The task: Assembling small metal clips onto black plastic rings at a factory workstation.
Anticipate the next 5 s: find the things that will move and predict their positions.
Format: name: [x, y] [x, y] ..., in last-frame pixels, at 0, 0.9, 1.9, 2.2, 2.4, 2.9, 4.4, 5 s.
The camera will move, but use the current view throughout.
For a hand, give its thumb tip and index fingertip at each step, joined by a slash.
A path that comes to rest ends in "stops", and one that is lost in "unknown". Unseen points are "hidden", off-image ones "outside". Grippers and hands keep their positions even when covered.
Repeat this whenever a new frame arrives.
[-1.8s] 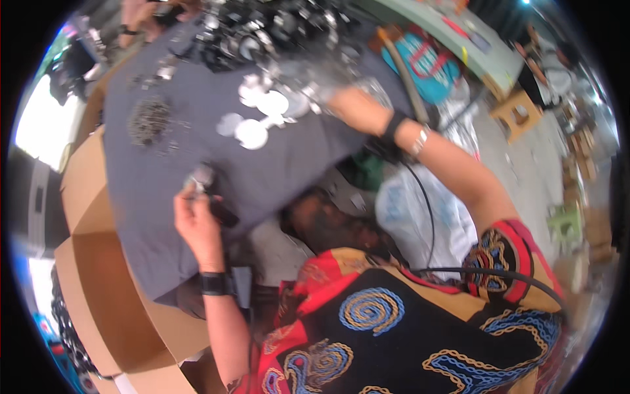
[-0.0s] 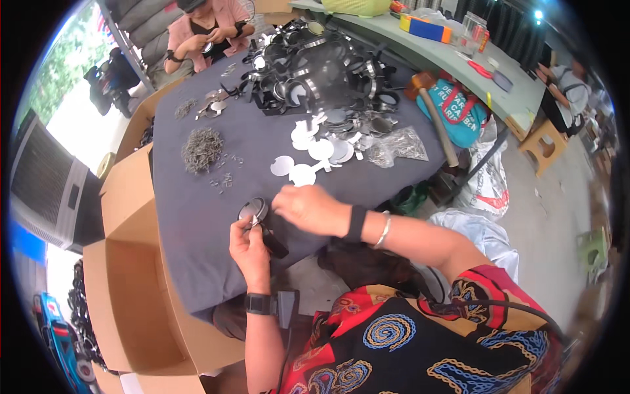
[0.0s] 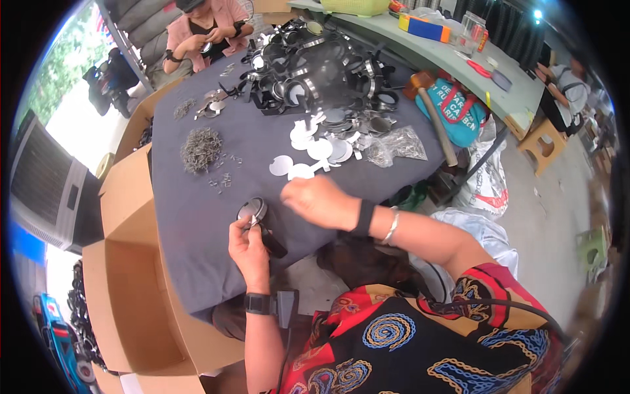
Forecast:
left hand: [255, 225]/[253, 218] [255, 222]/[253, 216] [251, 224]/[250, 218] [252, 224]/[250, 216] [253, 223]/[251, 217] [253, 224]/[251, 218] [250, 227]/[248, 227] [257, 235]/[251, 233]
right hand: [291, 200]/[292, 196] [349, 158]/[351, 154] [264, 211]/[265, 216] [262, 208]/[262, 211] [263, 212]/[262, 216] [264, 213]/[264, 214] [283, 216]/[275, 209] [266, 228]/[260, 221]

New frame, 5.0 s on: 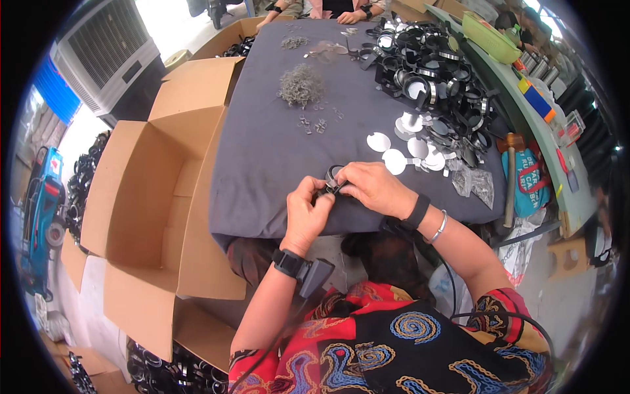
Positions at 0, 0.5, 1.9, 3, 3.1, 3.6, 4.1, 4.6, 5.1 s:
black plastic ring with steel band: hidden hidden hidden [178, 366] [155, 333] [315, 179] [332, 168] stops
round metal lid with tab: [394, 162] [394, 162] [394, 162] [394, 162] [394, 162] [394, 162] [394, 162] [390, 169] [386, 176]
small dark block tool: hidden hidden [356, 175] [362, 191] hidden hidden hidden hidden hidden
left hand: [330, 192]/[324, 188] [329, 188]/[317, 185] [286, 195]/[289, 194] [175, 364]/[176, 367] [148, 329]/[153, 332] [300, 178]/[290, 168] [340, 188]/[329, 163] [350, 185]/[330, 157] [344, 189]/[328, 162]
right hand: [345, 190]/[345, 181] [337, 180]/[339, 175] [356, 176]/[357, 172] [356, 176]/[355, 179] [335, 191]/[327, 187] [323, 222]/[330, 224] [410, 160]/[410, 158] [416, 162]/[414, 156] [400, 199]/[391, 193]

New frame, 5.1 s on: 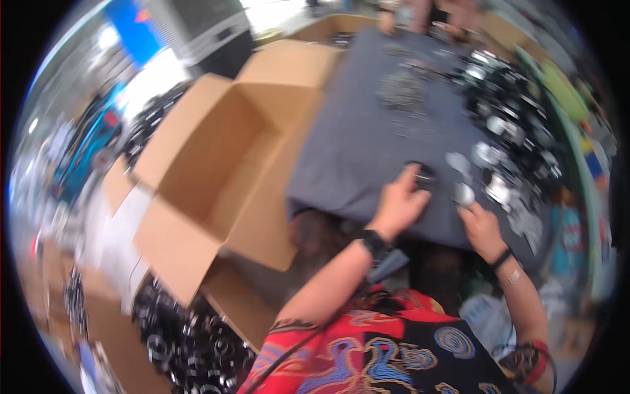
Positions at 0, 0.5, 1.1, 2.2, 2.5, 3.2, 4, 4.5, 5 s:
round metal lid with tab: [463, 194] [438, 166] [434, 166] [438, 169] [438, 169] [441, 170] [441, 171] [436, 168] [434, 168]
left hand: [425, 194]/[417, 165] [425, 198]/[410, 159] [425, 198]/[421, 169] [418, 184]/[421, 177] [416, 183]/[420, 176] [415, 181]/[420, 174] [416, 181]/[420, 175] [416, 184]/[420, 177] [418, 187]/[422, 179]
right hand: [467, 219]/[461, 211] [434, 186]/[439, 181] [435, 191]/[440, 188] [471, 180]/[468, 179] [487, 174]/[484, 174] [517, 224]/[516, 223] [479, 192]/[487, 191] [447, 148]/[445, 145] [435, 135]/[435, 130]

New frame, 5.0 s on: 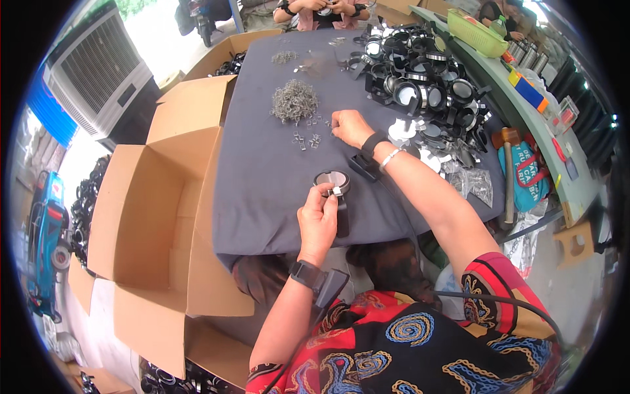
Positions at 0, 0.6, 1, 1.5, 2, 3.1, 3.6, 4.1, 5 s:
small dark block tool: hidden hidden hidden hidden hidden [379, 206] [355, 206] [357, 198] [356, 184]
small metal spring clip: hidden hidden [353, 183] [337, 190] hidden hidden hidden hidden hidden
right hand: [336, 133]/[335, 127] [362, 158]/[362, 157] [357, 176]/[356, 177] [345, 195]/[346, 193] [359, 196]/[361, 194] [376, 211]/[364, 197] [351, 208]/[337, 193] [350, 199]/[344, 195] [342, 190]/[340, 181]

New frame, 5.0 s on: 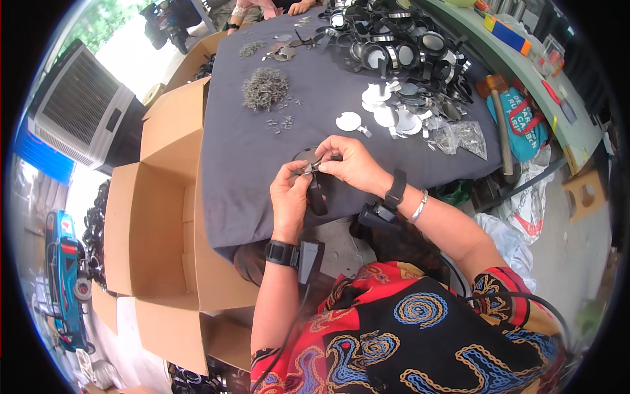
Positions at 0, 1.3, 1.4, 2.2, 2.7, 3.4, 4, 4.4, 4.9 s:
black plastic ring with steel band: [308, 164] [312, 165] [312, 164] [299, 163] [298, 170] [301, 180] [309, 182] [310, 178] [309, 159]
round metal lid with tab: [306, 159] [311, 160] [310, 159] [298, 160] [299, 166] [301, 176] [303, 169] [305, 164] [308, 156]
small dark block tool: [334, 158] hidden hidden hidden hidden [341, 180] hidden hidden hidden
left hand: [307, 173]/[307, 163] [310, 177]/[311, 165] [310, 176]/[310, 165] [293, 176]/[292, 175] [285, 179]/[284, 178] [283, 186]/[283, 185] [304, 181]/[303, 181] [313, 184]/[303, 179] [295, 175]/[293, 175]
right hand: [320, 166]/[318, 158] [316, 172]/[316, 152] [316, 170]/[318, 151] [329, 168]/[329, 161] [343, 175]/[341, 174] [342, 188]/[340, 179] [318, 187]/[315, 178] [311, 181]/[309, 172] [322, 162]/[325, 163]

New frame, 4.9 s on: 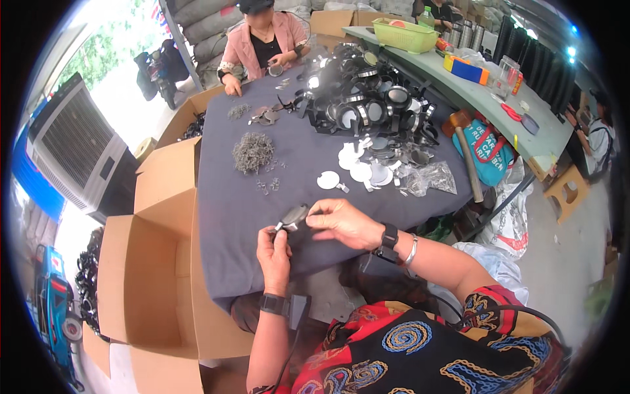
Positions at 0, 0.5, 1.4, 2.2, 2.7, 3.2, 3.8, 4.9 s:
black plastic ring with steel band: [294, 217] [333, 98] [320, 126] stops
round metal lid with tab: [293, 215] [333, 95] [320, 125] stops
black plastic ring with steel band: hidden hidden hidden hidden hidden hidden outside [262, 321]
small dark block tool: hidden hidden [313, 239] [306, 239] [316, 230] [324, 222] [337, 216] hidden
left hand: [284, 232]/[282, 232] [293, 235]/[295, 234] [205, 313]/[204, 316] [270, 263]/[267, 265] [249, 310]/[246, 312] outside outside [271, 316]/[267, 310]
right hand: [307, 218]/[309, 220] [327, 108]/[330, 106] [312, 245]/[311, 239] [306, 246]/[307, 239] [310, 250]/[307, 244] [318, 227]/[317, 225] [332, 222]/[331, 219] [304, 309]/[287, 299]

